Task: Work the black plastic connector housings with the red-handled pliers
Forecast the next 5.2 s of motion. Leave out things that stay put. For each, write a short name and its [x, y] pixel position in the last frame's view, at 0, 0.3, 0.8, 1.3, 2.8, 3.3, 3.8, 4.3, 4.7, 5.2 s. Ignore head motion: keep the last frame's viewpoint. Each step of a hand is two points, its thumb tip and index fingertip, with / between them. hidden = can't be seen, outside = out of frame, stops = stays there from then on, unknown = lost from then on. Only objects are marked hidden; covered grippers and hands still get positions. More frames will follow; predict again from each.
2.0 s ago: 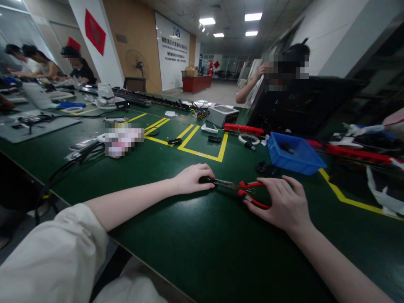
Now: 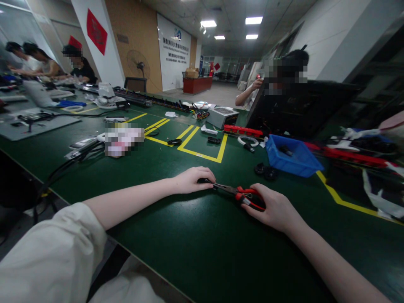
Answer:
black plastic connector housing: [206, 183] [206, 181] [207, 185] [209, 183] [206, 184] [205, 187] [208, 187] [208, 190] stops
left hand: [213, 186]/[215, 185] [213, 185]/[215, 184] [211, 193]/[215, 186] [212, 189]/[216, 184] [211, 195]/[215, 187] [210, 197]/[214, 187] [212, 194]/[214, 187] [212, 200]/[213, 189] [212, 201]/[215, 185] [213, 204]/[213, 191]
right hand: [244, 203]/[247, 193] [244, 202]/[248, 193] [245, 203]/[252, 190] [247, 201]/[252, 187] [250, 198]/[251, 181] [250, 198]/[251, 182] stops

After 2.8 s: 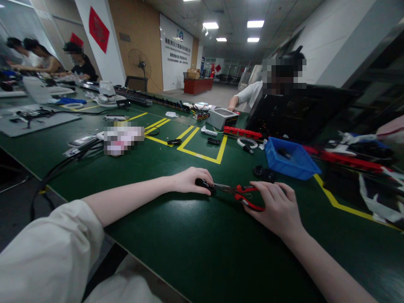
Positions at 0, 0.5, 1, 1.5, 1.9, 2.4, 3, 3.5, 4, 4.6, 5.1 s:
black plastic connector housing: [205, 184] [204, 187] [207, 187] [207, 190] stops
left hand: [210, 195]/[214, 188] [209, 198]/[213, 188] [211, 195]/[213, 187] [211, 201]/[212, 189] stops

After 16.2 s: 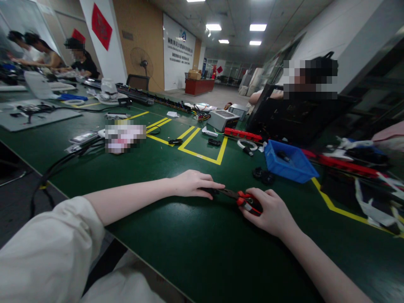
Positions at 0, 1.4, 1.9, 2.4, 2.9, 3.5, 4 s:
left hand: [211, 198]/[224, 187] [212, 198]/[220, 191] [211, 193]/[214, 192] [211, 193]/[213, 192] [212, 191]/[214, 192] [212, 185]/[215, 184] [211, 203]/[219, 186]

